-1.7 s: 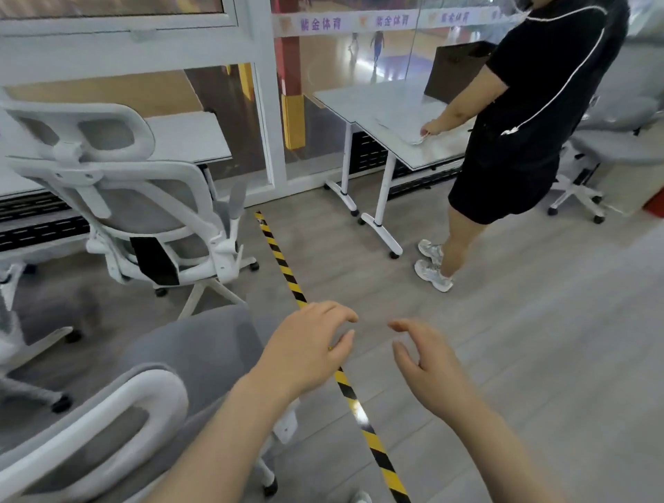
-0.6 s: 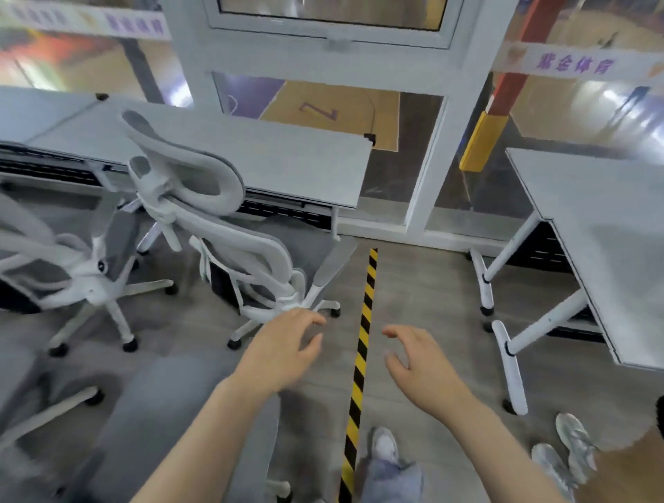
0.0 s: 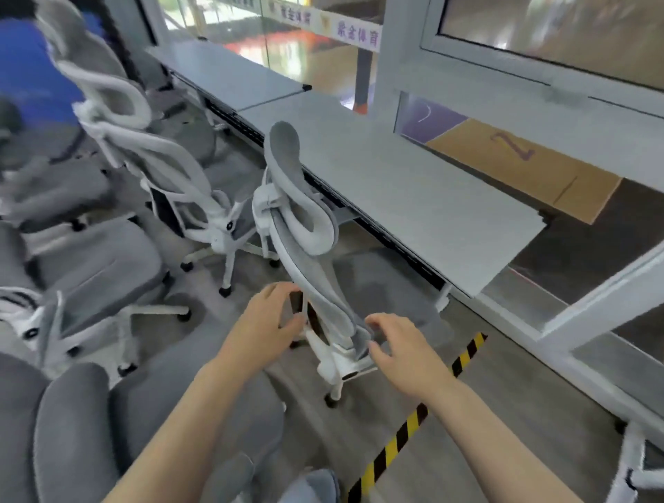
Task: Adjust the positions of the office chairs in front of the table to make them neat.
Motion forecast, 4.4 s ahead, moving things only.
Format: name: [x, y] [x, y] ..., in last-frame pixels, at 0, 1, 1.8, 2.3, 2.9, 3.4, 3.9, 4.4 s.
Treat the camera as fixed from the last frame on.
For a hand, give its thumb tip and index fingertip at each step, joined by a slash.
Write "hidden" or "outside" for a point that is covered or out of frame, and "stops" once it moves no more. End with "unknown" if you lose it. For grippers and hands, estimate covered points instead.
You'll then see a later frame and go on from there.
grey mesh office chair with white frame: [337, 301] [329, 284] [311, 294] [301, 295] [301, 297] [297, 293] [311, 284] [311, 284]
left hand: [301, 312]/[301, 286] [283, 201]/[272, 199] [250, 223]/[235, 218] [237, 237]/[219, 218] [236, 235]/[219, 214] [233, 250]/[211, 226] [220, 386]/[199, 370] outside
right hand: [368, 338]/[362, 319] [302, 292]/[303, 255] [296, 315]/[288, 275] [288, 319]/[280, 282] [287, 316]/[278, 276] [290, 315]/[277, 283] [279, 367]/[253, 353] outside

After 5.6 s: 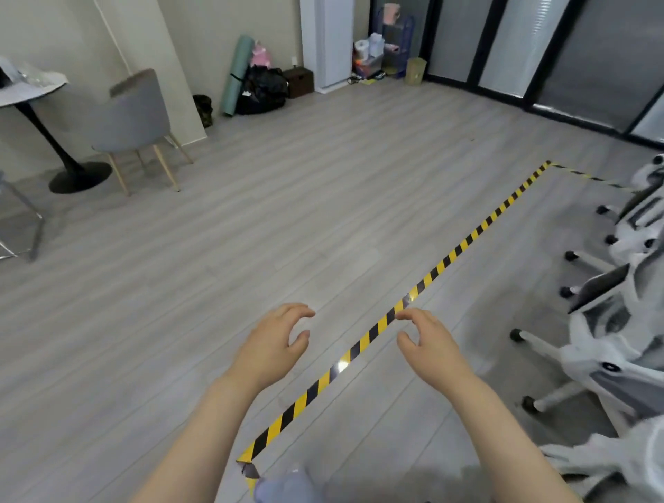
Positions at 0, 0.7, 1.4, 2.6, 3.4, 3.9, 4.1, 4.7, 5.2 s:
left hand: [306, 329]/[314, 312] [479, 193]/[490, 192] outside outside outside outside outside outside outside
right hand: [400, 330]/[393, 313] [542, 232]/[543, 224] outside outside outside outside outside outside outside

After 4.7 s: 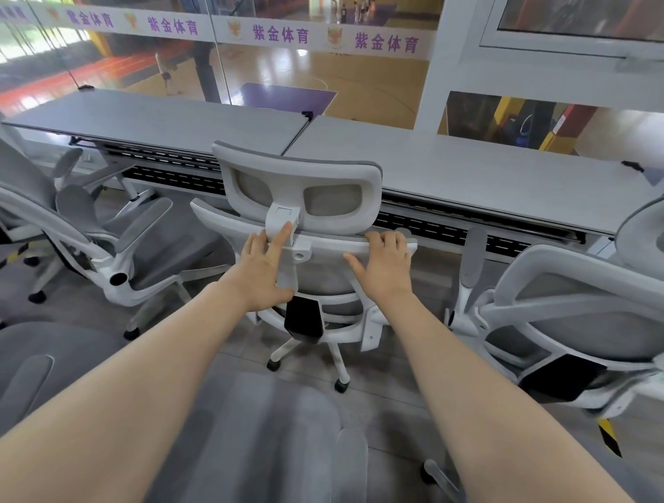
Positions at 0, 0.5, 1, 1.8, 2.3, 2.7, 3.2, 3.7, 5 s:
grey mesh office chair with white frame: [313, 275] [316, 271] [308, 258] stops
grey mesh office chair with white frame: [259, 441] [259, 441] [259, 441] outside outside outside outside outside [275, 438]
left hand: [293, 289]/[285, 219] [278, 307]/[284, 251] [176, 450]/[216, 393] unknown
right hand: [348, 253]/[368, 239] [353, 273]/[368, 235] [272, 481]/[277, 415] unknown

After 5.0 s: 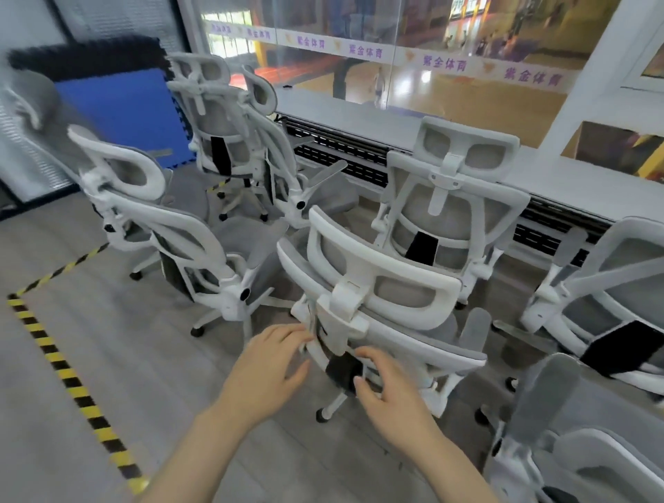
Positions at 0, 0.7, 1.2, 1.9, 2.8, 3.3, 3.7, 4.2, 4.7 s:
left hand: [308, 361]/[313, 340] [25, 337]/[43, 326] [77, 227]/[97, 227] [188, 117]/[197, 116] [252, 125]/[256, 111] [259, 133]/[263, 114] [257, 130]/[267, 116] [262, 141]/[276, 124] [266, 126]/[258, 106]
right hand: [355, 376]/[350, 352] [120, 318]/[119, 307] [166, 226]/[168, 223] [234, 151]/[236, 150] [273, 121]/[276, 116] [274, 127]/[274, 123] [281, 133]/[281, 126] [290, 134]/[294, 134] [297, 140]/[310, 139]

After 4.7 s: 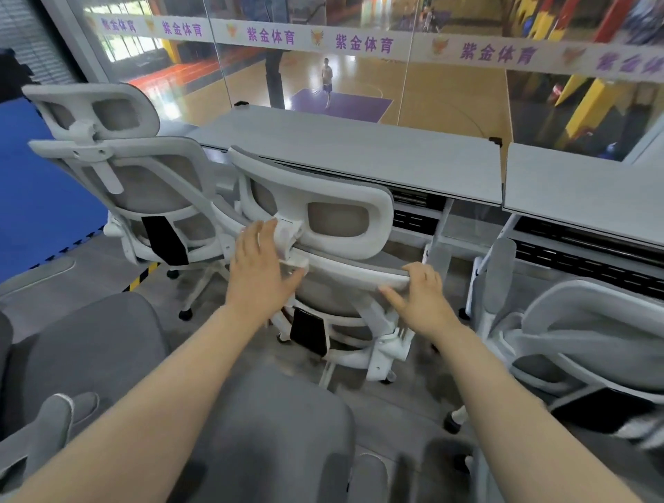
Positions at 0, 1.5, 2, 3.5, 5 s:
grey mesh office chair with white frame: [324, 296] [336, 272] [331, 271] [291, 314] [291, 314]
grey mesh office chair with white frame: [275, 446] [275, 446] [275, 446] outside outside
left hand: [302, 268]/[271, 222] [327, 241]/[295, 197] [303, 256]/[293, 209] unknown
right hand: [381, 285]/[400, 270] [393, 252]/[406, 239] [402, 264]/[420, 234] unknown

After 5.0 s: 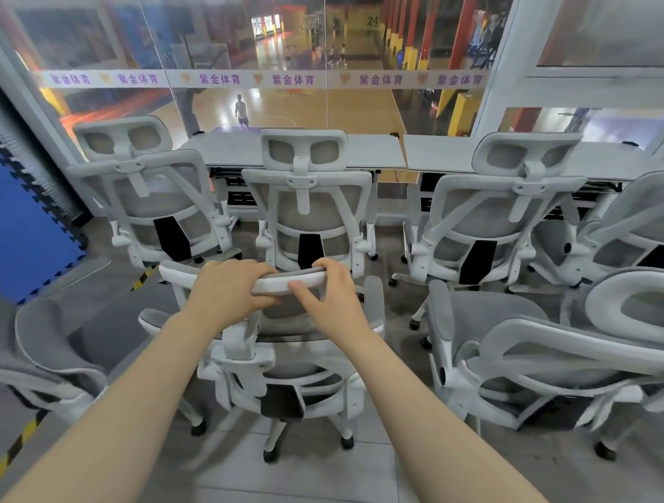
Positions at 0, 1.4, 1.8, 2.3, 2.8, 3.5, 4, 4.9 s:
grey mesh office chair with white frame: [280, 353] [291, 343] [293, 347] [293, 347] [293, 347] hidden hidden hidden
left hand: [282, 295]/[277, 275] [295, 280]/[284, 261] [267, 306]/[264, 275] outside/[112, 500] outside outside outside outside
right hand: [293, 283]/[311, 267] [313, 266]/[330, 244] [319, 317]/[307, 293] [223, 424]/[212, 415] outside outside outside outside

